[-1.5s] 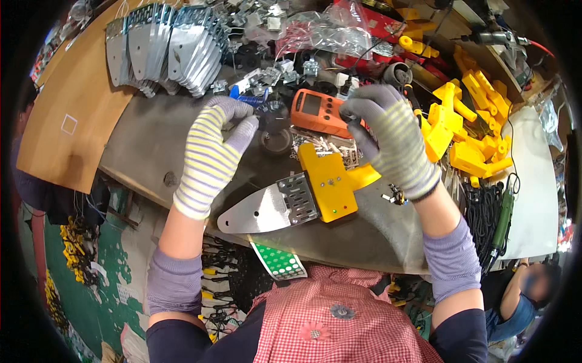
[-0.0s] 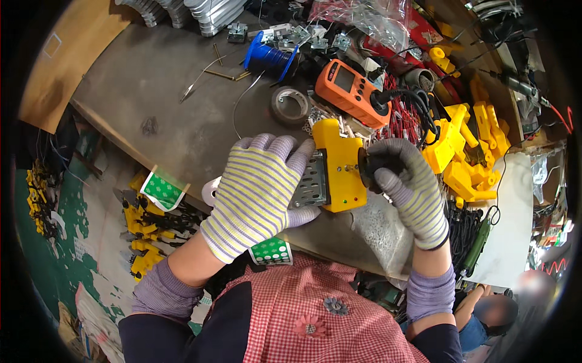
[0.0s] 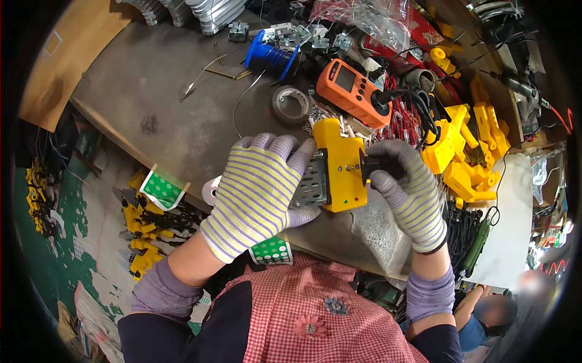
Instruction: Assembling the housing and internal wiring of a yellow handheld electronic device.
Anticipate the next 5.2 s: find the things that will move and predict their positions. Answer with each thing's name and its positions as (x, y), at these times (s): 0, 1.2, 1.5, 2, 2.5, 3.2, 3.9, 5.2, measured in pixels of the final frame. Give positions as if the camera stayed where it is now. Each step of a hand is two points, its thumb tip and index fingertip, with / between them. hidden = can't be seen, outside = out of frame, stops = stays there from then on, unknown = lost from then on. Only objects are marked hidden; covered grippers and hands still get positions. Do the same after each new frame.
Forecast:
black round dial knob: (369, 167) (346, 165) (372, 168) (355, 171) (347, 166) (345, 166) (341, 165) (347, 166)
left hand: (308, 211)/(307, 141) (307, 214)/(309, 144) (307, 213)/(308, 147) (310, 212)/(310, 148) (308, 211)/(310, 145) (308, 209)/(308, 141) (305, 204)/(303, 139) (271, 257)/(270, 242)
right hand: (371, 177)/(374, 151) (352, 180)/(357, 161) (391, 173)/(383, 150) (363, 183)/(364, 157) (354, 181)/(353, 155) (350, 178)/(350, 163) (354, 180)/(344, 173) (284, 258)/(286, 246)

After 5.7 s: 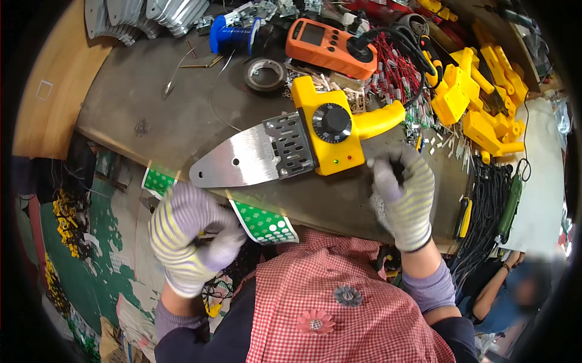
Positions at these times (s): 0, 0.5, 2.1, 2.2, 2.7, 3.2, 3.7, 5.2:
assembled yellow pipe welder with metal plate: (304, 141) (308, 139) (144, 261) (155, 262) hidden hidden hidden hidden
left hand: (253, 230)/(235, 207) (287, 181)/(284, 116) (125, 266)/(125, 269) (147, 273)/(147, 276) (200, 263)/(188, 259) (116, 80)/(109, 69) outside (337, 219)/(340, 151)
right hand: (369, 170)/(371, 167) (419, 147)/(414, 130) (394, 161)/(378, 130) (431, 136)/(413, 115) (432, 146)/(421, 131) (409, 194)/(398, 184) (435, 178)/(428, 165) (449, 73)/(454, 65)

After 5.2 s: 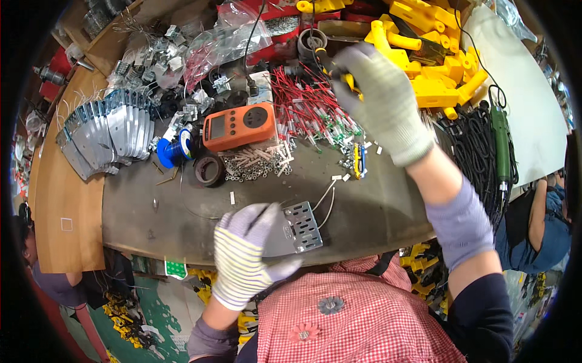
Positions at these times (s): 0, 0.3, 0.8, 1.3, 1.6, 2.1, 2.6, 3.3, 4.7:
metal heating plate with white wires: (282, 234) (284, 236) (284, 233) (285, 236) (289, 237) (292, 236) (295, 244) (300, 241) (300, 241)
black flat insulating gasket: (338, 74) (362, 178) (353, 215) (347, 213) (353, 211) (322, 230) hidden hidden hidden
yellow housing half with dial hole: (435, 93) (435, 93) (435, 93) (435, 93) (435, 93) (435, 93) (435, 93) (436, 98) (405, 155)
yellow housing cover half: hidden hidden hidden hidden hidden hidden hidden (442, 100) (496, 171)
left hand: (302, 257)/(276, 207) (328, 224)/(317, 198) (328, 222)/(326, 209) (316, 254)/(307, 191) (321, 254)/(315, 195) (317, 251)/(310, 198) (329, 263)/(332, 209) (338, 227)/(316, 155) (371, 223)/(387, 177)
right hand: (339, 80)/(339, 69) (378, 190)/(384, 182) (364, 226)/(371, 216) (358, 233)/(365, 218) (363, 227)/(370, 215) (343, 250)/(347, 237) (448, 99)/(454, 90) (496, 127)/(495, 103) (441, 143)/(414, 110)

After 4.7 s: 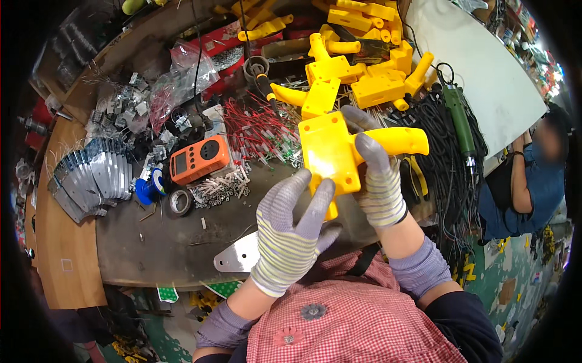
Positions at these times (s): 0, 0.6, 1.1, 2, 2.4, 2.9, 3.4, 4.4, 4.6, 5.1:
metal heating plate with white wires: (255, 251) (255, 251) (255, 251) (255, 251) (255, 251) (255, 251) (255, 251) (255, 251) (266, 249) (264, 248)
yellow housing half with dial hole: (335, 156) (331, 163) (304, 200) (258, 213) (268, 193) (272, 192) (282, 194) (321, 227) (324, 226) (312, 231)
yellow housing cover half: (328, 152) (330, 142) (336, 178) (349, 85) stops
long metal screws: hidden hidden hidden hidden (340, 122) (280, 188) (323, 157) hidden hidden hidden
left hand: (326, 226)/(322, 180) (316, 207)/(269, 145) (318, 231)/(281, 159) (229, 231)/(226, 181) (256, 220)/(222, 170) (275, 213)/(245, 155) (271, 221)/(230, 171) (299, 257)/(273, 178) (306, 273)/(281, 201) (302, 269)/(283, 200)
right hand: (365, 136)/(343, 112) (355, 159)/(337, 118) (304, 247)/(297, 165) (354, 127)/(355, 113) (345, 127)/(343, 120) (301, 197)/(307, 184) (321, 166)/(327, 125) (359, 229)/(341, 211) (362, 229)/(345, 208) (342, 241)/(330, 209)

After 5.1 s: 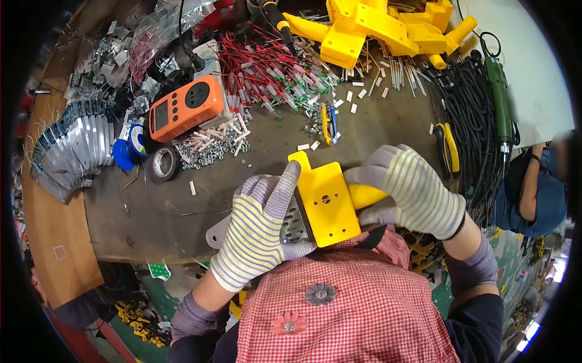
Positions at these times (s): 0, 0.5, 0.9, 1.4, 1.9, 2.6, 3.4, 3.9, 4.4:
yellow housing half with dial hole: (328, 202) (319, 210) (332, 200) (330, 203) stops
green electric screwdriver: (500, 101) (500, 101) (499, 89) (517, 100) (435, 149) (430, 151) stops
left hand: (312, 245)/(294, 162) (319, 253)/(308, 169) (328, 244)/(315, 149) (330, 248)/(321, 151) (328, 251)/(316, 156) (247, 178)/(245, 150) (251, 165)/(246, 166) (281, 207)/(276, 202) (283, 204)/(277, 203)
right hand: (363, 219)/(354, 178) (383, 189)/(376, 147) (500, 109)/(507, 82) (527, 104)/(521, 94) (486, 128)/(453, 111) (483, 137)/(446, 113) (487, 138)/(451, 113) (489, 140)/(455, 120) (485, 140)/(452, 122)

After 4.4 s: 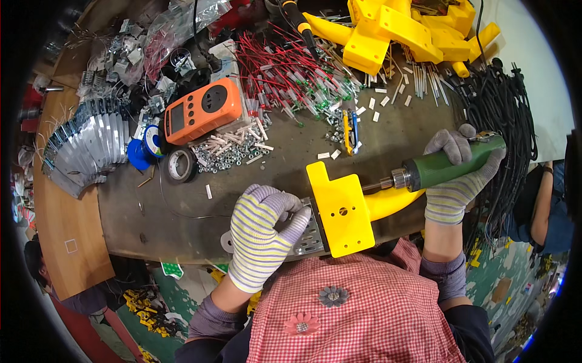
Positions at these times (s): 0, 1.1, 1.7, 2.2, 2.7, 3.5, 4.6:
metal heating plate with white wires: (281, 232) (280, 234) (281, 231) (281, 230) (281, 231) (271, 226) (279, 219)
green electric screwdriver: (449, 164) (451, 161) (451, 159) (448, 156) (448, 156) (471, 198) (457, 201)
left hand: (299, 211)/(294, 209) (302, 214)/(301, 198) (321, 251)/(305, 198) (320, 251)/(306, 197) (302, 211)/(301, 195) (257, 169)/(259, 157) (312, 245)/(304, 244)
right hand: (503, 153)/(473, 134) (508, 150)/(473, 127) (505, 148)/(474, 128) (502, 146)/(469, 123) (502, 146)/(468, 119) (517, 195)/(495, 158) (506, 192)/(480, 172)

